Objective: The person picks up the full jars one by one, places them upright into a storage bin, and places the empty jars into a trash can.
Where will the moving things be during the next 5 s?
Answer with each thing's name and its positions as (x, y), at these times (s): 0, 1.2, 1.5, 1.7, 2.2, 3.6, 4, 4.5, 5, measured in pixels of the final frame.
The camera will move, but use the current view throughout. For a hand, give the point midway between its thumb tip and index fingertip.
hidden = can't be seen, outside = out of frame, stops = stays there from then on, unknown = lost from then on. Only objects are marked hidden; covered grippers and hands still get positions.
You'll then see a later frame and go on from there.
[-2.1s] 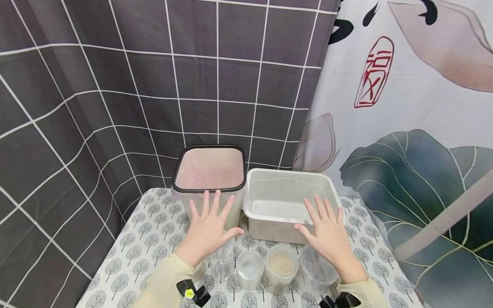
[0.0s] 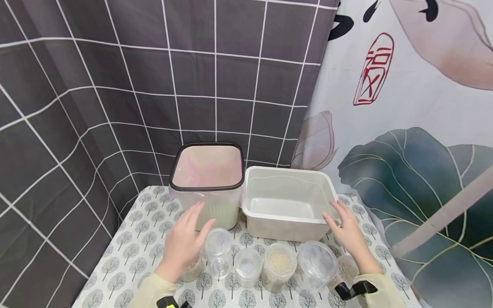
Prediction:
short clear jar of soybeans: (191, 269) (191, 269) (191, 269) (191, 269) (189, 258) (179, 248) (176, 239) (175, 231) (181, 218)
left hand: (210, 214) (183, 245) (184, 252) (186, 256) (189, 260) (178, 247) (175, 238) (174, 229) (181, 218)
right hand: (331, 209) (340, 212) stops

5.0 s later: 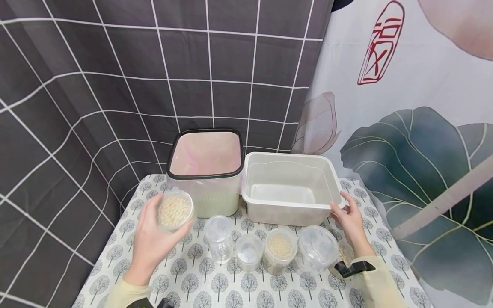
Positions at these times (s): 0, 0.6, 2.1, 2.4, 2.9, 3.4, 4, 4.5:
short clear jar of soybeans: (176, 212) (202, 198) (265, 182) (269, 178) (274, 173) (273, 172) (272, 177) (265, 194)
left hand: (179, 210) (206, 195) (270, 179) (274, 174) (278, 167) (278, 166) (276, 169) (276, 171)

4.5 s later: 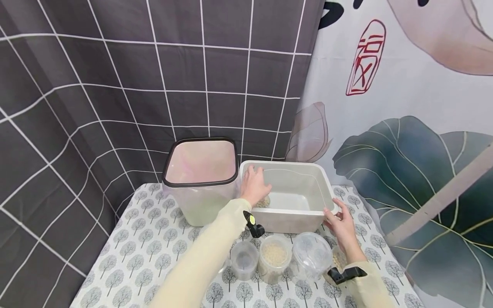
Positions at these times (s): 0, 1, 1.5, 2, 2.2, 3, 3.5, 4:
left hand: (270, 178) (273, 181) (275, 187) (278, 194) (279, 199) (279, 222) (278, 232) (282, 243)

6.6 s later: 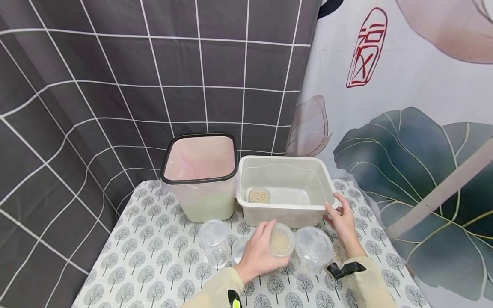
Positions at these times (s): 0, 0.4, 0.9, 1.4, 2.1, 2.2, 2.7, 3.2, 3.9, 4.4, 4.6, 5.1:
tall clear jar of soybeans: (279, 246) (281, 242) (283, 235) (285, 224) (286, 203) (286, 200) (286, 185) (288, 177) (290, 183) (293, 186) (292, 187) (284, 193)
left hand: (286, 241) (288, 236) (290, 228) (292, 216) (295, 194) (295, 191) (293, 173) (296, 166) (297, 170) (299, 178) (298, 181) (291, 189)

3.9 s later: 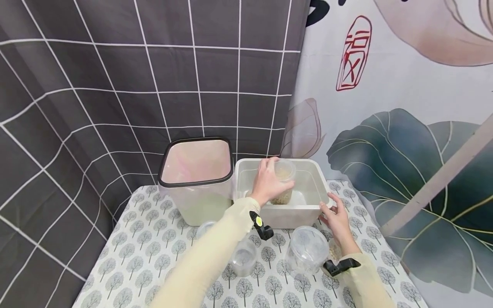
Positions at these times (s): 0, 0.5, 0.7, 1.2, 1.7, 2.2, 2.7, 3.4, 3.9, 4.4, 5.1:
tall clear jar of soybeans: (282, 181) (286, 185) (285, 185) (278, 192) stops
left hand: (290, 170) (293, 178) (292, 181) (286, 189) (285, 184) (286, 186) (293, 190) (301, 195) (313, 204) (333, 219) (361, 242)
right hand: (329, 198) (329, 198) (329, 198) (329, 198) (328, 199) (329, 199) (329, 199) (329, 198) (335, 202) (350, 207) (373, 213)

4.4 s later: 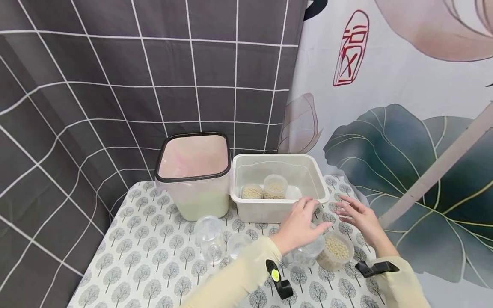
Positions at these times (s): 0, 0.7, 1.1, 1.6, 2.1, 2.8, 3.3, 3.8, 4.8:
wide clear jar of soybeans: (335, 251) (335, 251) hidden hidden hidden (340, 248) (346, 256) (358, 252) (358, 222)
left hand: (329, 213) (357, 236) (366, 247) (362, 249) (356, 252) (348, 251) (352, 262) (365, 254) (366, 221)
right hand: (346, 201) (368, 207) (377, 210) (377, 211) (373, 213) (371, 214) (371, 212) (371, 211) (370, 205)

